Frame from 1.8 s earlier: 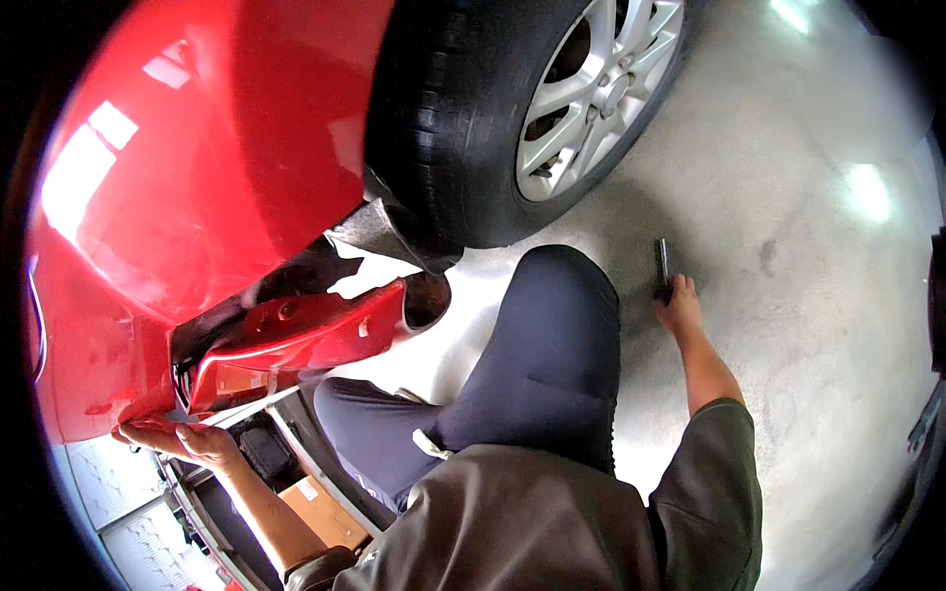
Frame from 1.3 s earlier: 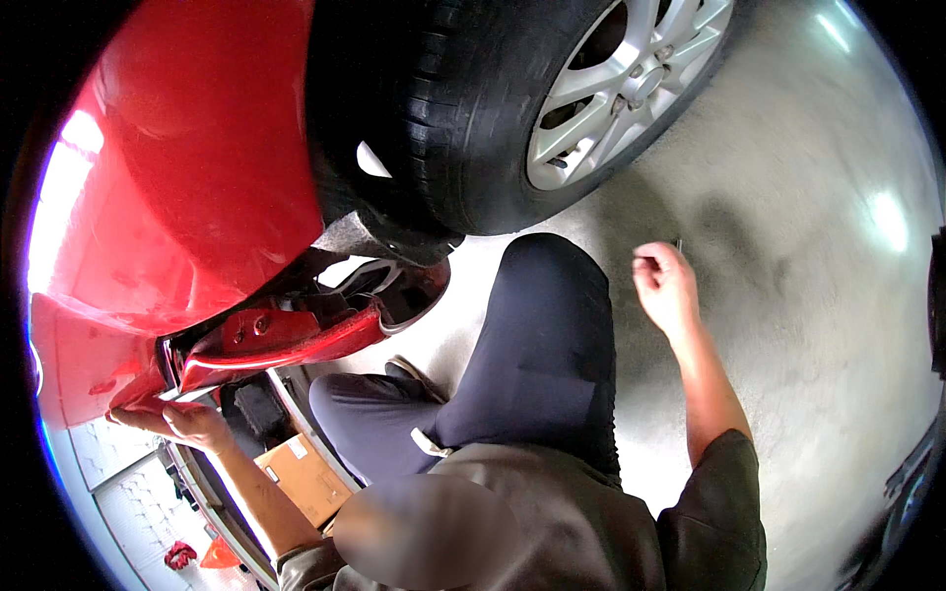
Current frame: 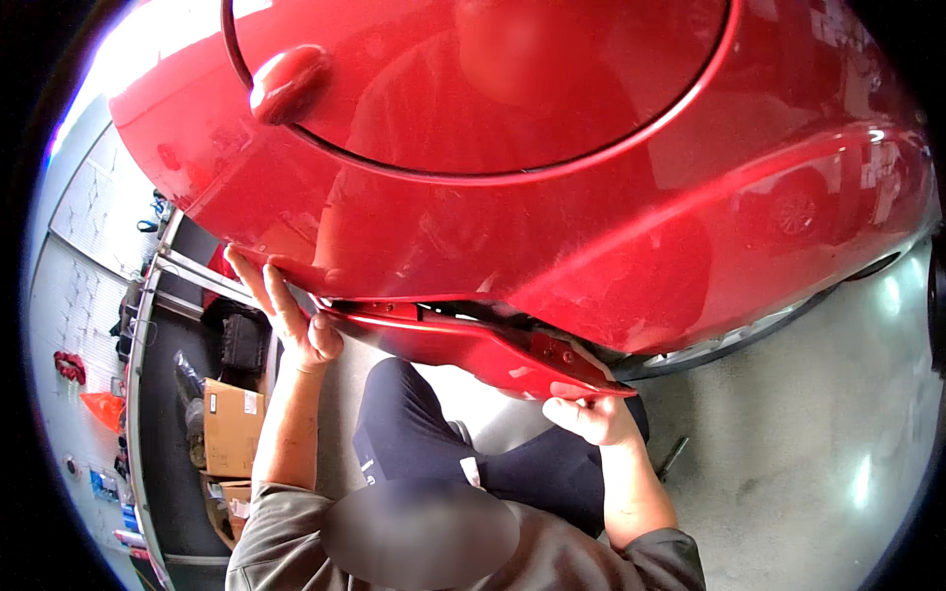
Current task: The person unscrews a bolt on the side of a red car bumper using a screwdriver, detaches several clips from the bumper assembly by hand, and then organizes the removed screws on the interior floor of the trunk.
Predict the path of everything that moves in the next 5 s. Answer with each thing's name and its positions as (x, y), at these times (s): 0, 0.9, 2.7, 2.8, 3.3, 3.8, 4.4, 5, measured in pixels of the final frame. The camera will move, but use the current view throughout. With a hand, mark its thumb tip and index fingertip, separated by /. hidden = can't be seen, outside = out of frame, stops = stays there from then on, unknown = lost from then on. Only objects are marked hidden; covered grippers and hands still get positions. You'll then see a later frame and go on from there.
red car bumper: (451, 349) (456, 353) (455, 360) (447, 357) (389, 368) (384, 380) (388, 388) (380, 385)
left hand: (318, 318)/(260, 260) (312, 291)/(261, 256) (302, 302)/(231, 260) (295, 299)/(225, 260) (291, 300)/(250, 268) (278, 311)/(239, 269) (277, 316)/(240, 273) (272, 317)/(238, 276)
right hand: (545, 410)/(548, 347) (548, 404)/(555, 383) (524, 418)/(513, 353) (523, 421)/(517, 353) (514, 386)/(491, 349) (520, 397)/(477, 356) (518, 438)/(488, 390) (502, 428)/(477, 372)

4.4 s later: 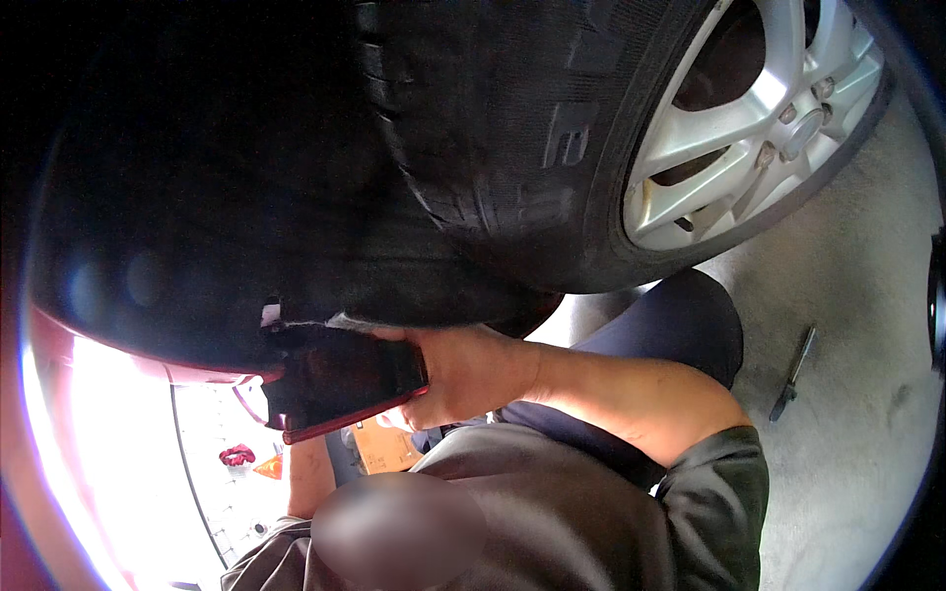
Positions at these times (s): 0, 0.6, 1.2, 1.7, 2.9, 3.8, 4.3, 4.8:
red car bumper: (325, 392) (327, 389) (320, 383) (331, 376) (322, 397) (354, 322) (350, 366) (321, 398)
left hand: (263, 365)/(229, 353) (263, 366)/(232, 353) (269, 371)/(241, 355) (279, 361)/(261, 341) (275, 331)/(271, 311) (266, 307)/(277, 278) (283, 297)/(292, 277) (273, 321)/(266, 290)
right hand: (400, 426)/(372, 376) (408, 410)/(379, 353) (409, 415)/(380, 350) (411, 417)/(393, 360) (402, 424)/(376, 366) (334, 431)/(339, 347) (376, 491)/(398, 303) outside/(397, 363)

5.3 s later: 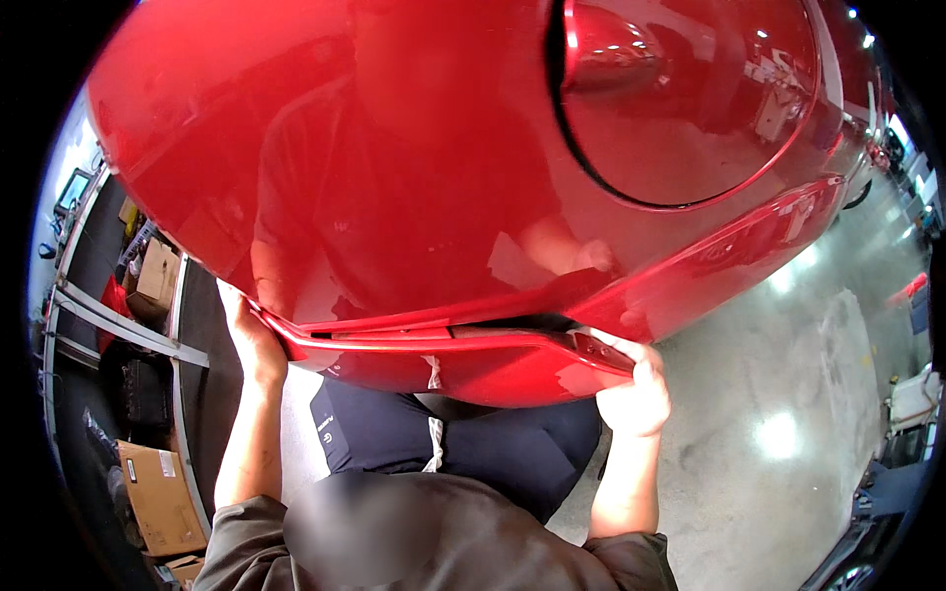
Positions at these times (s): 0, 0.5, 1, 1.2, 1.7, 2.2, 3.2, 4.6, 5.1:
red car bumper: (451, 366) (429, 341) (407, 339) (393, 341) (384, 340) (384, 349) (322, 362) (398, 338) (382, 340)
left hand: (229, 282)/(237, 248) (207, 288)/(230, 260) (198, 297)/(240, 273) (193, 298)/(239, 276) (188, 295)/(244, 272) (181, 299)/(236, 275) (194, 283)/(202, 277) (325, 410)/(315, 418) (419, 376)/(437, 366)
right hand: (655, 369)/(603, 334) (628, 302)/(521, 303) (606, 338)/(494, 310) (500, 389)/(475, 324) (480, 372)/(464, 336) (508, 365)/(475, 334) (472, 350)/(434, 328) (454, 339)/(426, 336) (428, 359)/(403, 338)

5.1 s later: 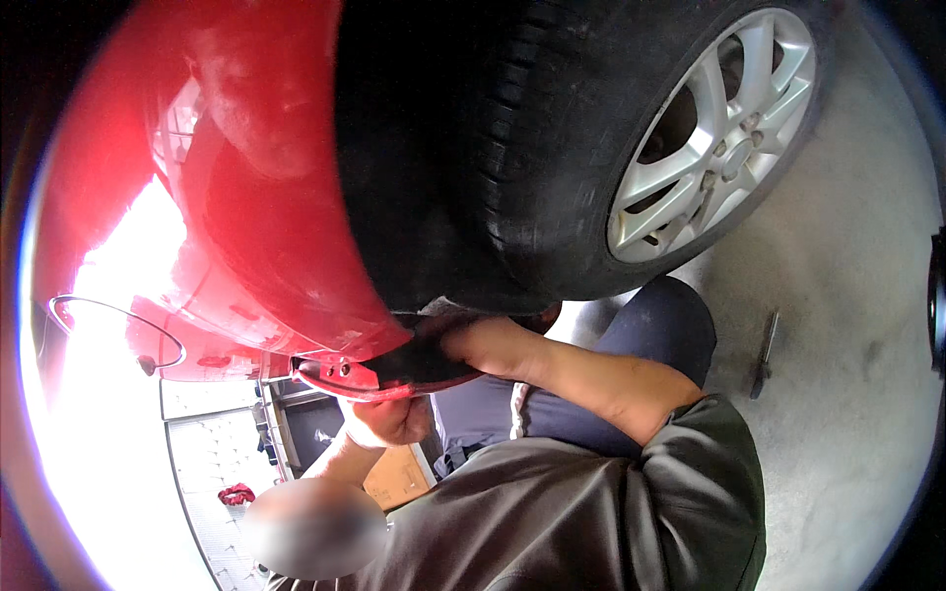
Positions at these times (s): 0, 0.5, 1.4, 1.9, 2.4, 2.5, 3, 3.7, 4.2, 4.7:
red car bumper: (362, 380) (360, 388) (365, 389) (362, 389) (362, 388) (362, 379) (357, 373) (419, 302) (507, 234) (432, 228)
left hand: (406, 398)/(426, 380) (408, 398)/(429, 378) (411, 399)/(423, 372) (416, 393)/(426, 374) (412, 391)/(421, 374) (407, 390)/(417, 374) (418, 391)/(417, 389) (476, 448)/(461, 445) (495, 417)/(506, 409) (437, 249)/(436, 232)
right hand: (446, 358)/(414, 348) (438, 362)/(424, 356) (433, 373)/(430, 370) (430, 370)/(428, 366) (436, 362)/(417, 350) (434, 355)/(414, 344) (394, 418)/(404, 332) (476, 415)/(557, 377) (387, 547)/(441, 371) (566, 443)/(362, 322)

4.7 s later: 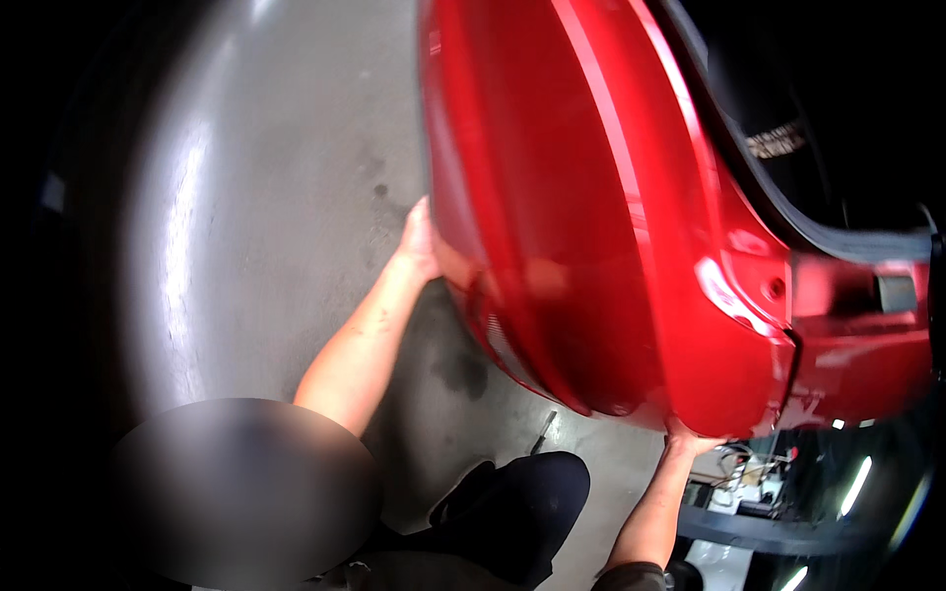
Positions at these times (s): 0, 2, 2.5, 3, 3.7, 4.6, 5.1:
red car bumper: (621, 281) (677, 270) (533, 293) (512, 267) (655, 363) (672, 387) (668, 403)
left hand: (439, 186)/(477, 184) (481, 208)/(478, 174) (320, 259)/(321, 243) (275, 253)/(271, 211) (696, 371)/(703, 253) (709, 370)/(710, 245) (696, 348)/(689, 226)
right hand: (718, 412)/(731, 393) (700, 395)/(729, 389) (727, 438)/(721, 408) (719, 435)/(708, 408) (712, 434)/(699, 405) (711, 429)/(695, 392) (694, 430)/(687, 388)

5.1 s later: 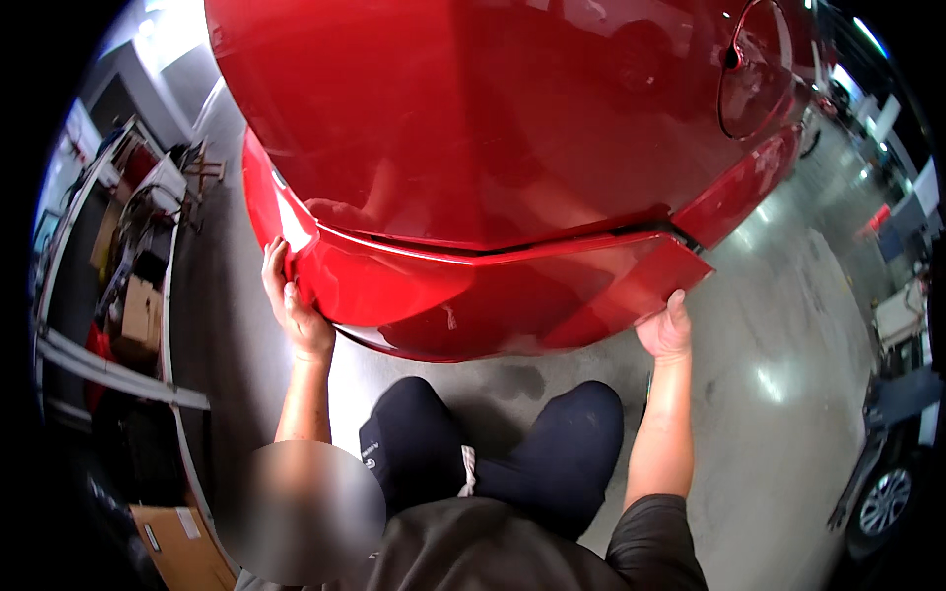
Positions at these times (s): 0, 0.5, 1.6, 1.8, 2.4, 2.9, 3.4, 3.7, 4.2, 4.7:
red car bumper: (443, 303) (484, 305) (478, 309) (455, 309) (411, 291) (412, 288) (421, 291) (410, 286) (504, 279) (404, 285)
left hand: (290, 283)/(286, 243) (286, 288)/(284, 255) (352, 282)/(316, 238) (339, 292)/(305, 246) (301, 290)/(280, 261) (322, 285)/(309, 257) (307, 199)/(274, 139) (263, 209)/(259, 182) (221, 252)/(222, 232) (233, 216)/(244, 192)
right hand: (688, 297)/(657, 257) (662, 301)/(627, 258) (679, 296)/(650, 250) (686, 297)/(652, 250) (700, 297)/(657, 250) (728, 287)/(697, 263) (743, 241)/(723, 232) (738, 237)/(717, 225) (739, 231)/(720, 224) (748, 238)/(731, 225)

